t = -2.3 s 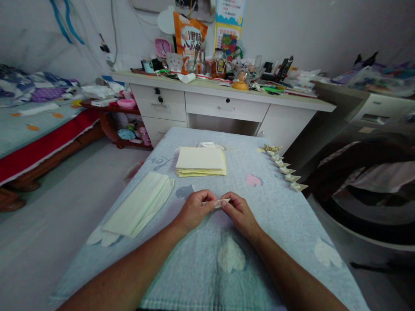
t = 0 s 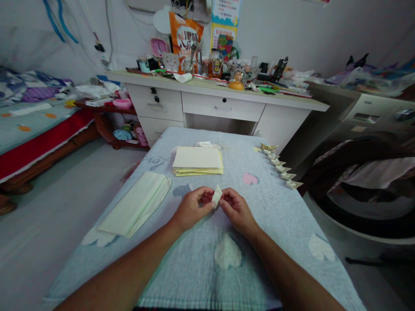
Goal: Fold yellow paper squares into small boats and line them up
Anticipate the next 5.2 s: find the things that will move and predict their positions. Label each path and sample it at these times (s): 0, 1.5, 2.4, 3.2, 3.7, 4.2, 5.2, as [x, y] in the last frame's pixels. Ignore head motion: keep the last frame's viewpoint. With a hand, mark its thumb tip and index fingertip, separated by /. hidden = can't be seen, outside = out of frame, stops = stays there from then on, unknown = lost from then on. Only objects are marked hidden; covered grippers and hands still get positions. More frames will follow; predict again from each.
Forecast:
small yellow paper boat: [217, 197] [218, 201] [219, 212] [217, 204] stops
left hand: [216, 205]/[217, 197] [219, 208]/[219, 200] [218, 222]/[216, 212] [217, 207]/[215, 200] [217, 204]/[216, 198] stops
right hand: [220, 201]/[220, 201] [219, 205]/[221, 201] [220, 218]/[223, 211] [221, 211]/[220, 206] stops

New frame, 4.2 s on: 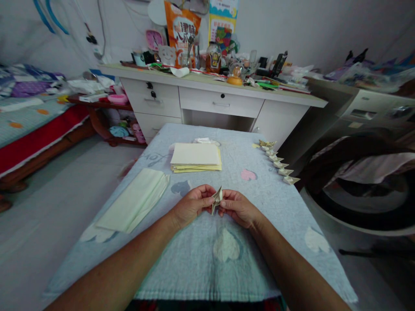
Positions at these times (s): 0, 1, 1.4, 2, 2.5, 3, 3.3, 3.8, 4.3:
left hand: [217, 200]/[215, 195] [217, 199]/[213, 193] [217, 200]/[215, 199] [213, 199]/[217, 199] [214, 200]/[217, 200] [210, 198]/[214, 199] [210, 199]/[214, 201] [200, 199]/[206, 189] [200, 199]/[208, 190]
right hand: [221, 204]/[217, 203] [219, 204]/[216, 202] [221, 203]/[216, 203] [217, 198]/[218, 200] [217, 199]/[217, 200] [222, 197]/[223, 187] [222, 196]/[222, 197] [229, 199]/[223, 190] [227, 196]/[220, 197]

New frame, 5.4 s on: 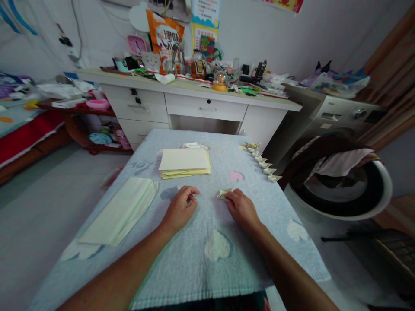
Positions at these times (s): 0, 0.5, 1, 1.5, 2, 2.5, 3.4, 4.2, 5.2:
small yellow paper boat: [224, 194] [265, 178] [279, 185] stops
right hand: [229, 203]/[224, 199] [268, 186]/[264, 185] [283, 191]/[279, 190] [283, 191]/[280, 191] [286, 191]/[283, 188] [229, 193]/[227, 192] [198, 173]/[195, 169] [194, 166]/[193, 166] [191, 161]/[193, 161]

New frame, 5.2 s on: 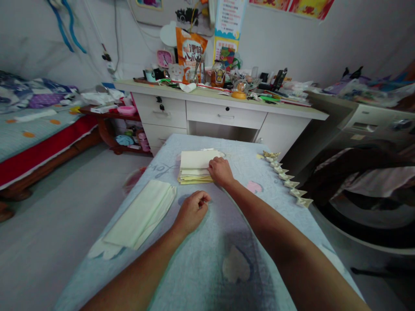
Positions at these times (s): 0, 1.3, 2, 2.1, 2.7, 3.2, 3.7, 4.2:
pale yellow paper square: [200, 160] [201, 161] [201, 162] [201, 163] [222, 208] [219, 209] [219, 215] [218, 208]
left hand: [205, 206]/[210, 203] [207, 205]/[211, 204] [206, 205]/[211, 204] [206, 204]/[210, 202] [211, 200]/[200, 182] [205, 202]/[203, 188] [203, 203]/[205, 191] [203, 192]/[209, 195]
right hand: [209, 168]/[210, 168] [206, 173]/[206, 176] [210, 167]/[209, 168] [214, 166]/[213, 169] [237, 199]/[238, 190] [237, 210]/[230, 198] [227, 222]/[220, 206] [234, 214]/[227, 212]

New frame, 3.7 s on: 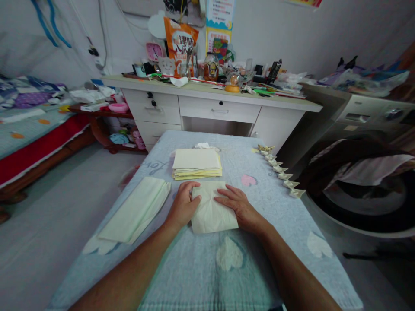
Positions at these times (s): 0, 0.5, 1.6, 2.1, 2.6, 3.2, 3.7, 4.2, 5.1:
left hand: [198, 197]/[200, 186] [196, 186]/[203, 189] [204, 209]/[208, 194] [205, 209]/[209, 203] [208, 211]/[210, 212] [225, 241]/[226, 210] [224, 239]/[226, 209] [224, 237]/[227, 208] [213, 214]/[218, 212]
right hand: [222, 215]/[214, 200] [228, 206]/[221, 205] [232, 204]/[234, 183] [232, 204]/[233, 187] [232, 204]/[234, 188] [232, 204]/[234, 188] [232, 203]/[234, 188] [232, 203]/[233, 187] [227, 207]/[225, 204]

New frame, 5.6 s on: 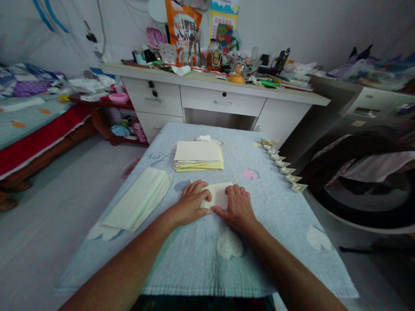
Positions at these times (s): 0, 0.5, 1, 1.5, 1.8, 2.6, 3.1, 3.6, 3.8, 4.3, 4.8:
pale yellow paper square: [217, 196] [218, 197] [219, 196] [220, 196] [221, 189] [218, 186] [217, 189] stops
left hand: [207, 211]/[209, 203] [196, 212]/[206, 204] [212, 205]/[210, 182] [210, 204]/[215, 177] [209, 190]/[199, 169] [208, 188]/[198, 170] [210, 192]/[212, 183] [201, 193]/[208, 186] [200, 199]/[210, 196] [208, 200]/[210, 202] [210, 201]/[211, 204]
right hand: [213, 207]/[226, 195] [240, 204]/[247, 187] [227, 197]/[232, 179] [228, 195]/[234, 172] [232, 189]/[235, 182] [230, 203]/[233, 175] [226, 209]/[216, 200] [221, 216]/[216, 211] [222, 214]/[219, 211] [223, 205]/[224, 208] [222, 204]/[225, 208]

